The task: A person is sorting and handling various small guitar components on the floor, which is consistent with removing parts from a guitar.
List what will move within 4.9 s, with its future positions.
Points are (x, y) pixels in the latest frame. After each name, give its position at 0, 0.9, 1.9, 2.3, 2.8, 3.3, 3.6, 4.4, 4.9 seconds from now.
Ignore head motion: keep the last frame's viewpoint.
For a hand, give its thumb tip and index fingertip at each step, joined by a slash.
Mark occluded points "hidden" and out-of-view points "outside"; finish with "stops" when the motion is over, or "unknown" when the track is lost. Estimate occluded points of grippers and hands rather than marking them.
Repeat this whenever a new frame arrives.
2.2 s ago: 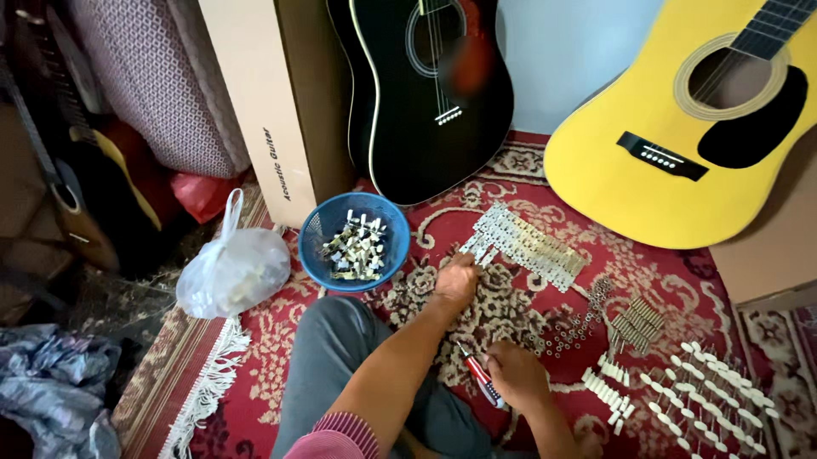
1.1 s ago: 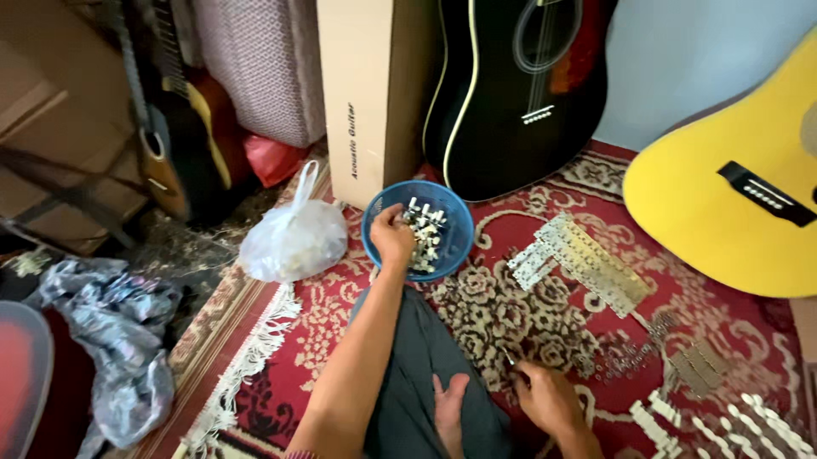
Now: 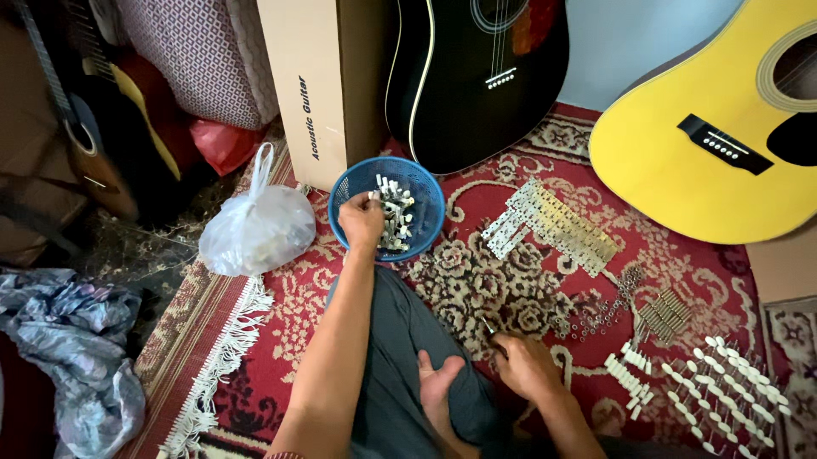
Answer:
three-peg guitar tuner strip: hidden hidden hidden hidden hidden hidden (397, 202) (400, 192) (468, 215)
left hand: (374, 196)/(375, 195) (367, 189)/(368, 199) (372, 202)/(382, 194) (378, 221)/(377, 212) (385, 228)/(395, 217) (387, 203)/(387, 210) (383, 200)/(373, 205) (377, 190)/(376, 215) (434, 218)/(445, 238)
right hand: (495, 354)/(497, 349) (495, 353)/(493, 342) (496, 353)/(494, 340) (499, 354)/(496, 340) (497, 355)/(494, 340) (498, 354)/(495, 339) (499, 355)/(496, 341) (497, 354)/(496, 344) (508, 332)/(505, 322)

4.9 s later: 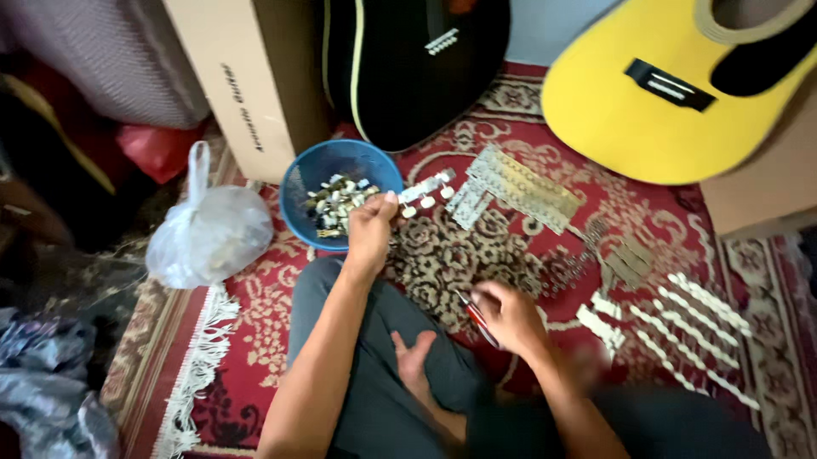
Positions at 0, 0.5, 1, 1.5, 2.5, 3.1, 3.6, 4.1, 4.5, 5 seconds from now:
flag-pattern screwdriver: (479, 319) (492, 323) (492, 323) (492, 323) (481, 305) (498, 281) (492, 288) (494, 288) (493, 301) (492, 302)
three-peg guitar tuner strip: (424, 191) (516, 281) (485, 277) (484, 266) (456, 257) (456, 255) (462, 256) (469, 259) (474, 262) (476, 265)
left hand: (390, 199)/(404, 219) (490, 266)/(498, 264) (466, 261)/(467, 239) (492, 275)/(490, 250) (450, 247)/(454, 235) (454, 251)/(460, 237) (462, 256)/(467, 245) (469, 263)/(479, 252) (469, 266)/(482, 255) (467, 267)/(475, 255)
right hand: (479, 304)/(476, 293) (545, 270)/(530, 261) (503, 287)/(502, 278) (498, 290)/(499, 276) (479, 322)/(484, 311) (496, 290)/(504, 275) (485, 295)/(493, 286) (491, 291)/(495, 287) (501, 289)/(481, 303) (497, 290)/(481, 302)

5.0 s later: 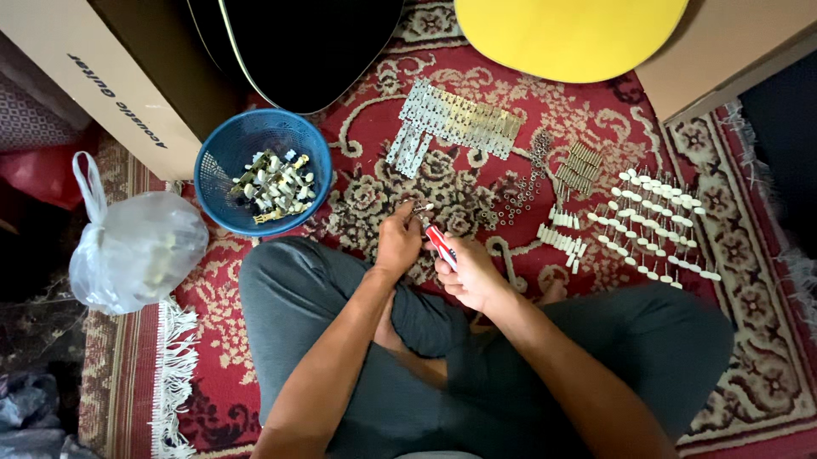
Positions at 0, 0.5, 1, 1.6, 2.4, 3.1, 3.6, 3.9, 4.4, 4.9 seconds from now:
flag-pattern screwdriver: (440, 246) (433, 239) (440, 229) (446, 225) stops
three-peg guitar tuner strip: (423, 212) (422, 216) (422, 219) (428, 220) (429, 219) (427, 221) (429, 223) stops
left hand: (414, 216)/(420, 202) (412, 221)/(417, 209) (418, 221)/(423, 215) (424, 221)/(430, 209) (423, 224)/(433, 209) (421, 223)/(427, 212) (419, 222)/(427, 213) (426, 225)/(436, 216) (426, 225)/(438, 212) (424, 228)/(438, 219)
right hand: (443, 232)/(431, 248) (438, 244)/(435, 244) (439, 237)/(438, 223) (452, 228)/(457, 218) (449, 235)/(453, 218) (451, 234)/(444, 223) (450, 234)/(451, 215) stops

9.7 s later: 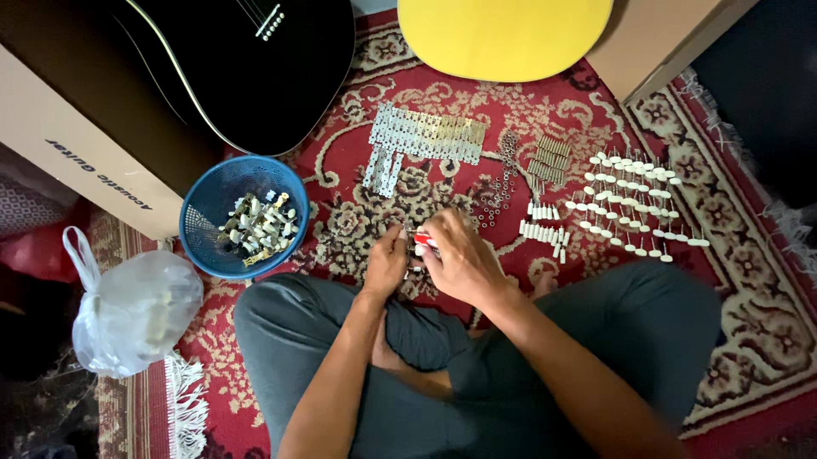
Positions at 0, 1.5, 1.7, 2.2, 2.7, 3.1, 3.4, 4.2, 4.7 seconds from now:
flag-pattern screwdriver: (424, 240) (439, 237) (462, 227) (438, 267) (444, 274) (449, 279) stops
three-peg guitar tuner strip: (412, 247) (407, 241) (401, 240) (389, 246) (409, 267) (407, 267) (405, 257) stops
white tuner post: hidden hidden hidden hidden (425, 251) (439, 249) (513, 220) (526, 219) (564, 203)
left hand: (406, 238)/(416, 231) (393, 231)/(402, 233) (387, 221)/(408, 223) (381, 227)/(395, 227) (408, 244)/(417, 253) (407, 242)/(418, 256) (399, 234)/(410, 246) stops
right hand: (424, 248)/(425, 235) (448, 244)/(439, 242) (469, 236)/(462, 232) (446, 278)/(439, 263) (430, 258)/(420, 253) (448, 248)/(444, 248) (512, 225)/(511, 226) (526, 227)/(532, 221) (563, 207)/(568, 204)

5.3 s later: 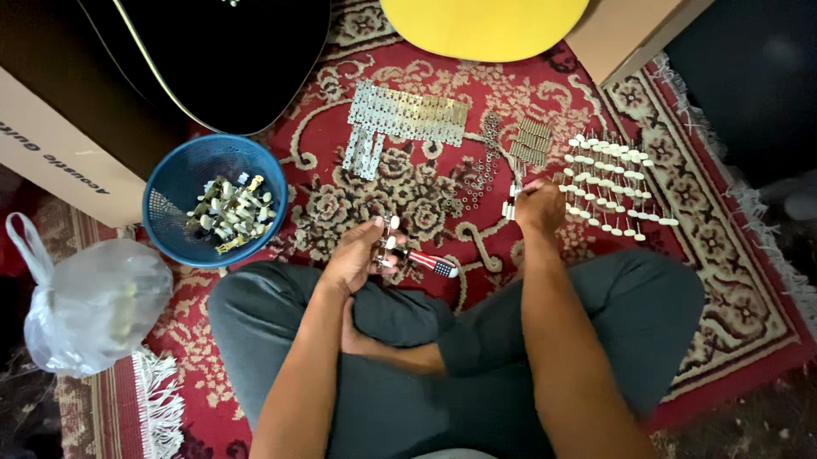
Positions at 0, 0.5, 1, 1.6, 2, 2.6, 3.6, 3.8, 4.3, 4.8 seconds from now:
small metal tuner gear: hidden hidden hidden (394, 216) (448, 192) (451, 197) hidden hidden hidden hidden
tuning key with white button: hidden (404, 227) (419, 215) (437, 202) (447, 194) hidden (426, 204) (539, 123) (599, 218) (579, 227)
left hand: (382, 218)/(395, 226) (384, 223)/(389, 229) (392, 225)/(401, 233) (387, 232)/(397, 233) (389, 234)/(395, 229) (388, 234)/(391, 229) (388, 235)/(387, 229) (395, 235)/(395, 228) (403, 240)/(396, 230) (389, 243)/(387, 235)
right hand: (524, 197)/(518, 192) (411, 215)/(405, 207) (397, 231)/(392, 226) (400, 232)/(387, 229) (451, 197)/(450, 198) (449, 218)/(451, 214) (425, 210)/(427, 199) (538, 129)/(540, 110) (595, 217)/(600, 210) (584, 231)/(580, 225)

